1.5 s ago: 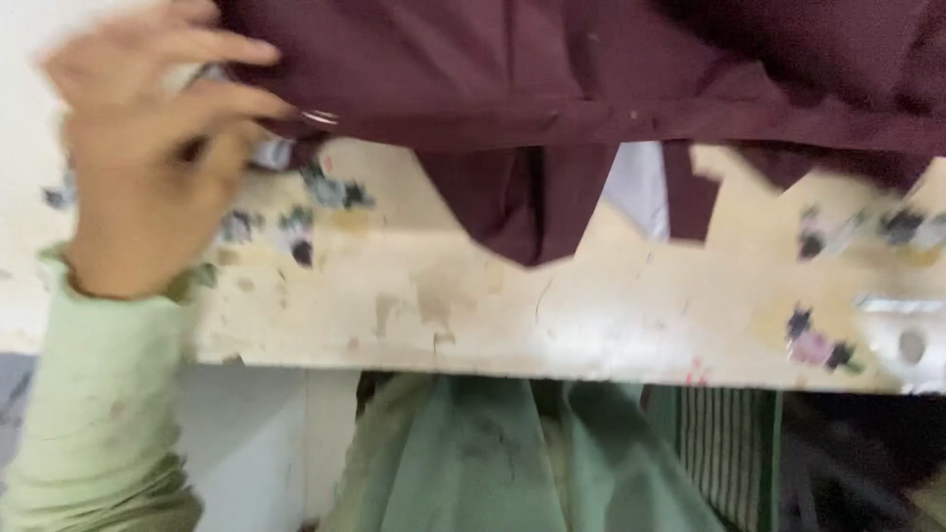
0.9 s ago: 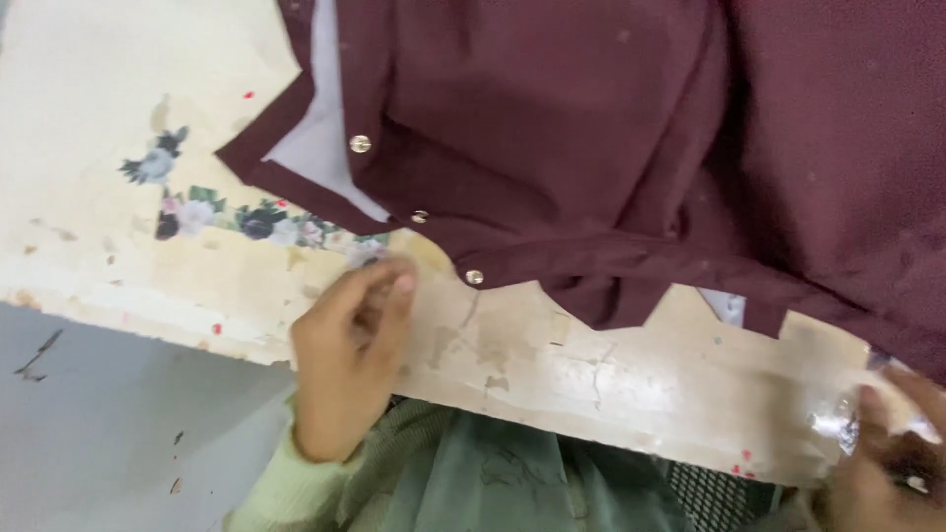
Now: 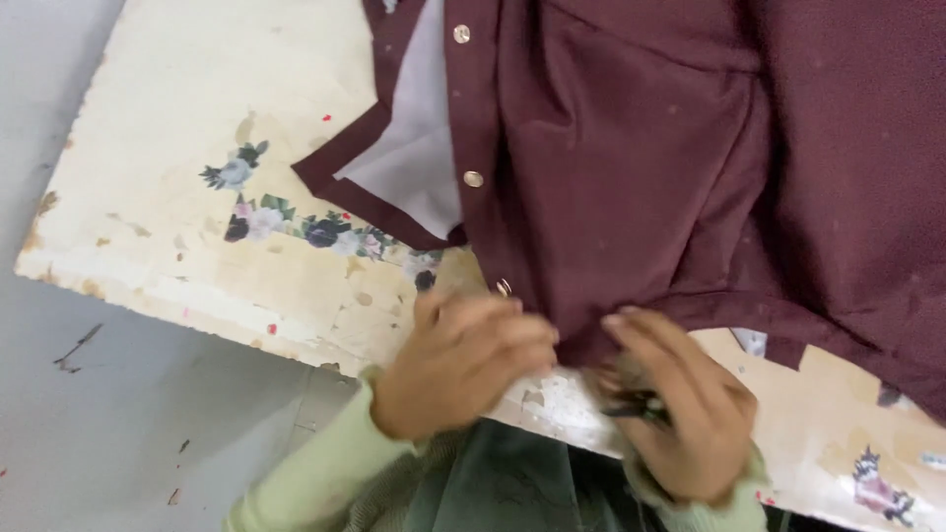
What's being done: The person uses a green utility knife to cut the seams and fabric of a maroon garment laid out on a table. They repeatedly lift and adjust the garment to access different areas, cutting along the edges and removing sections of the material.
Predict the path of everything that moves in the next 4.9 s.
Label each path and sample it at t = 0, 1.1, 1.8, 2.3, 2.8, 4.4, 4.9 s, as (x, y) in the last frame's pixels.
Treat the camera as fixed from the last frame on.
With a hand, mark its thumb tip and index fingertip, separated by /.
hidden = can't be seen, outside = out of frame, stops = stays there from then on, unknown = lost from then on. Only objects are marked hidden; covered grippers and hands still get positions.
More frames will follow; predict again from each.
green-handled thread snips: (636, 403) (656, 518) (718, 460) (668, 447) outside hidden hidden
maroon garment with gray lining: (695, 163) (713, 195) (718, 208) (703, 204) (699, 229) (816, 200) (871, 140)
left hand: (540, 367)/(559, 348) (583, 405)/(595, 400) (589, 425)/(584, 435) (589, 421)/(590, 434) (338, 372)/(370, 352) (20, 79)/(89, 167) unknown
right hand: (590, 378)/(612, 326) (622, 420)/(629, 426) (742, 498)/(704, 426) (667, 437)/(667, 417) (880, 470)/(898, 426) unknown

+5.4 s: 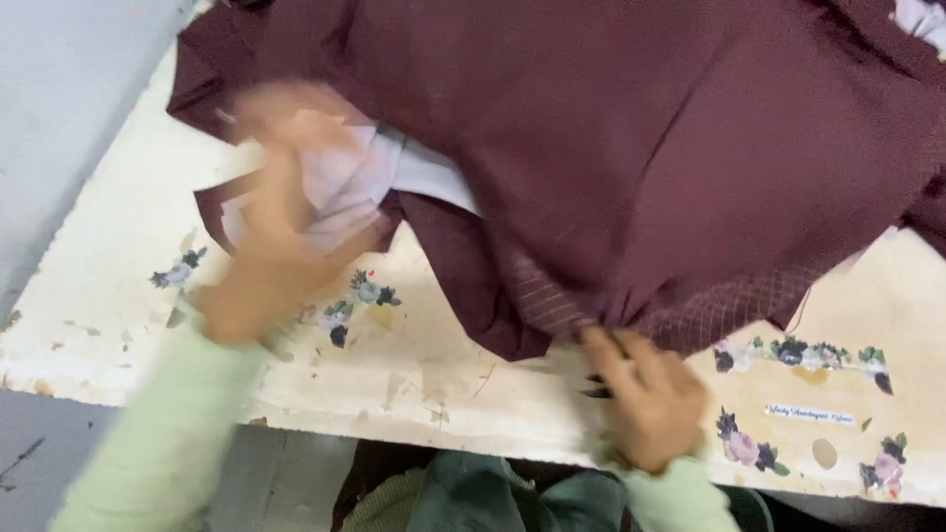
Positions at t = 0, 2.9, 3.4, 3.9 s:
green-handled thread snips: (606, 387) hidden (736, 317) hidden
maroon garment with gray lining: hidden (578, 104) (582, 132) (587, 185)
left hand: (340, 194)/(376, 174) (176, 274)/(184, 252) (381, 269)/(397, 258) (362, 255)/(369, 207)

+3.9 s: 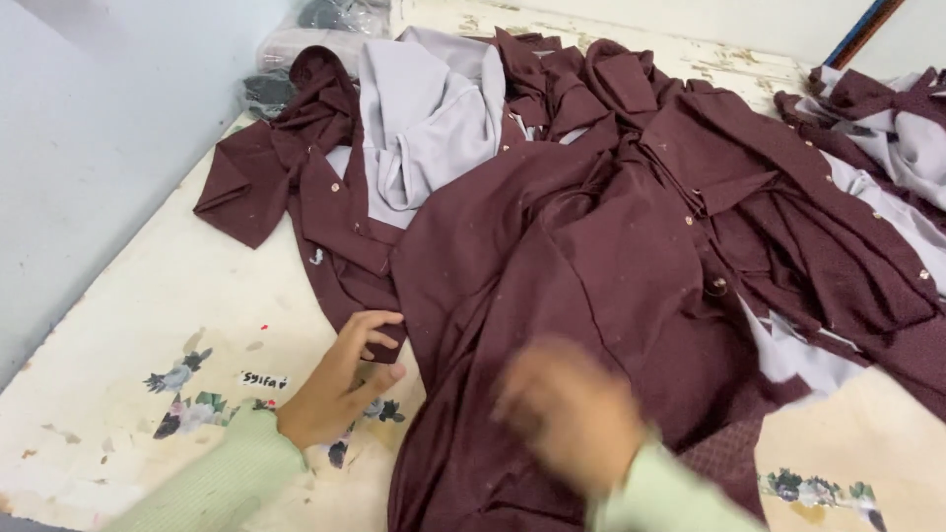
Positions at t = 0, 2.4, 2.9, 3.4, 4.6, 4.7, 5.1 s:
green-handled thread snips: hidden hidden hidden hidden (565, 458) (589, 449) (598, 467)
maroon garment with gray lining: (591, 325) (450, 359) (446, 530) (566, 116) (611, 265) (598, 269) (589, 276)
left hand: (397, 363)/(399, 319) (348, 184)/(356, 114) outside/(454, 482) (402, 374)/(440, 295) (531, 427)/(514, 377) (550, 456)/(550, 417) (538, 433)/(536, 438)
right hand: (540, 425)/(528, 402) (757, 380)/(758, 375) unknown

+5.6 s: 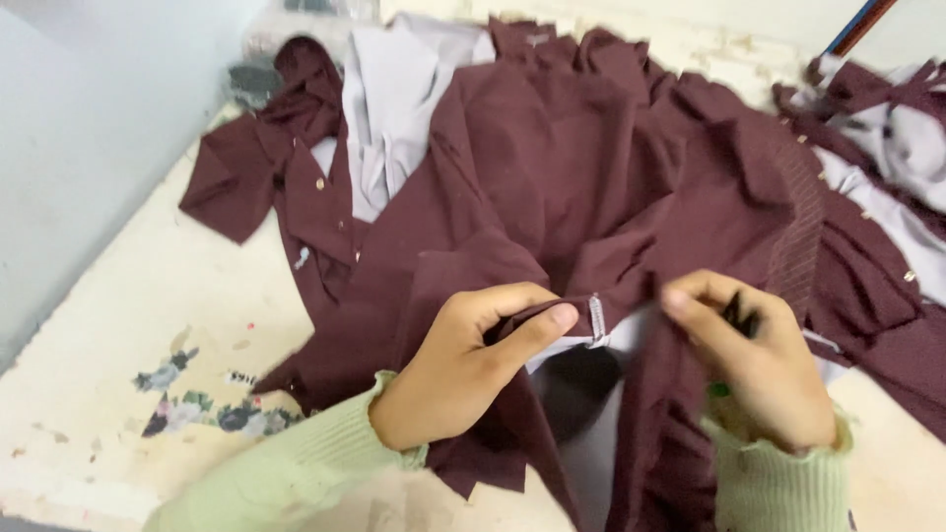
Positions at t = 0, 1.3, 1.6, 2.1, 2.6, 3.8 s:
green-handled thread snips: (738, 322) (672, 372) (643, 370) (716, 486) (626, 431) (870, 381)
maroon garment with gray lining: (591, 244) (590, 252) (589, 252) (581, 257) (579, 258) (605, 276)
left hand: (572, 309)/(567, 340) (582, 330)/(593, 355) (584, 335)/(594, 357) (545, 400)/(557, 408) (533, 395)/(544, 421) (550, 388)/(599, 404)
right hand: (681, 300)/(681, 305) (682, 379)/(662, 333) (684, 354)/(650, 348) (658, 453)/(667, 443) (629, 433)/(623, 407) (757, 327)/(760, 298)

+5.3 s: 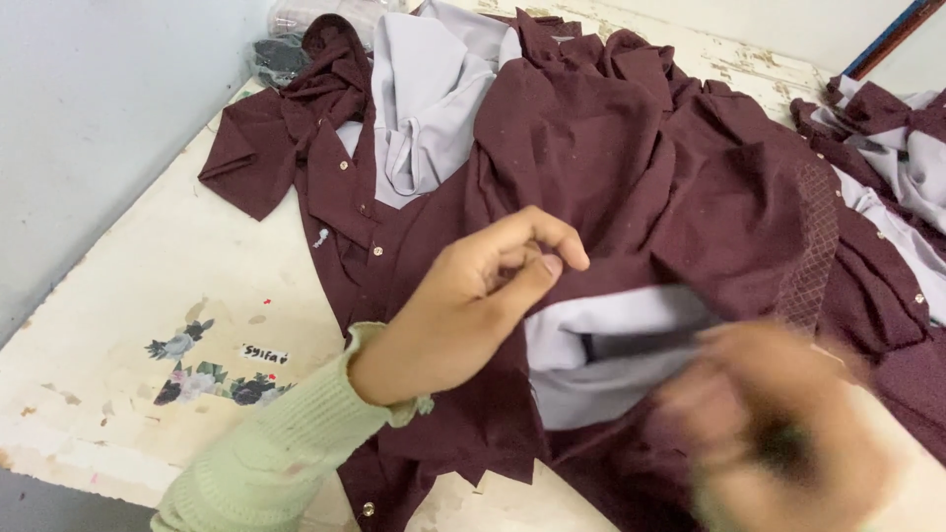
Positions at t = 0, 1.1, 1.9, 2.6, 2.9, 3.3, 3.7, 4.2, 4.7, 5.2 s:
green-handled thread snips: (780, 446) (815, 432) (769, 461) (715, 414) (713, 410) (705, 406) (759, 467) (758, 509) (755, 486) (675, 461)
maroon garment with gray lining: (621, 251) (628, 261) (629, 267) (627, 265) (624, 265) (623, 265) (626, 268) stops
left hand: (561, 261)/(583, 272) (640, 409)/(630, 404) (647, 423)/(653, 415) (644, 410)/(662, 403) (640, 407)/(661, 401) (647, 415)/(659, 406) (638, 448)/(629, 426) (603, 465)/(585, 460) (559, 449)/(577, 458) (573, 475)/(579, 473)
right hand: (683, 383)/(706, 340) (830, 446)/(807, 379) (680, 442)/(686, 406) (717, 437)/(695, 393) (715, 430)/(700, 389) (706, 398)/(702, 392) (674, 445)/(684, 436) (634, 507)/(659, 466) outside/(733, 432) (673, 470)/(665, 435)

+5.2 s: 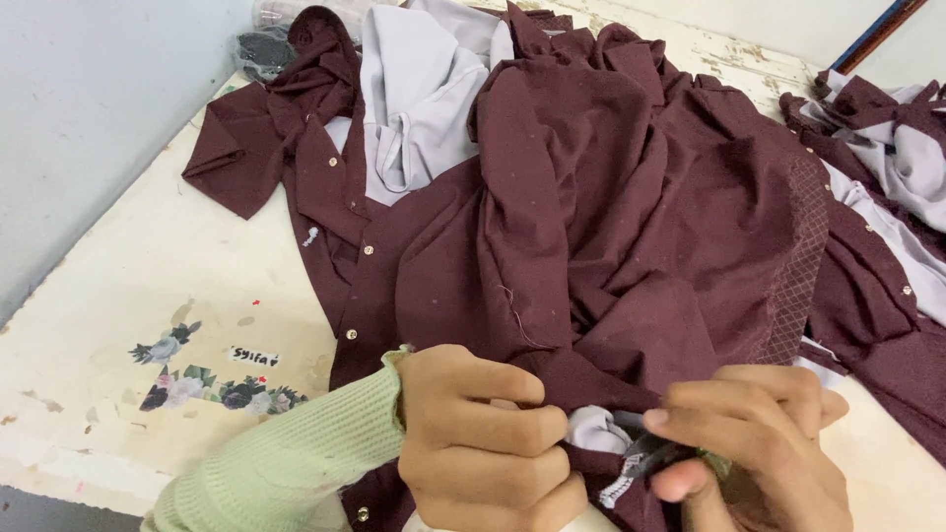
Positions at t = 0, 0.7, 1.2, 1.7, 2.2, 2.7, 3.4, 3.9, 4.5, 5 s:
green-handled thread snips: (665, 451) (869, 442) (676, 449) (647, 390) (620, 338) (655, 398) (578, 436) (612, 435) (616, 405) (629, 402)
maroon garment with gray lining: (613, 266) (612, 274) (575, 273) (623, 228) (590, 246) (571, 262) (583, 268) (588, 271) (564, 269) (561, 276)
left hand: (563, 469)/(570, 467) (350, 198)/(353, 225) (343, 368)/(331, 287) (385, 141)/(387, 146) (563, 370)/(575, 361) (526, 376)/(533, 391) (526, 400)/(526, 421) (544, 388)/(549, 412) (541, 379)/(549, 402) (544, 387)/(549, 407)
right hand: (663, 460)/(655, 425) (817, 478)/(815, 405) (636, 454)/(650, 401) outside (614, 337)/(611, 299) (629, 373)/(619, 359) (576, 406)/(560, 389) (585, 407)/(580, 393) (628, 410)/(630, 388) (611, 405)/(587, 400)

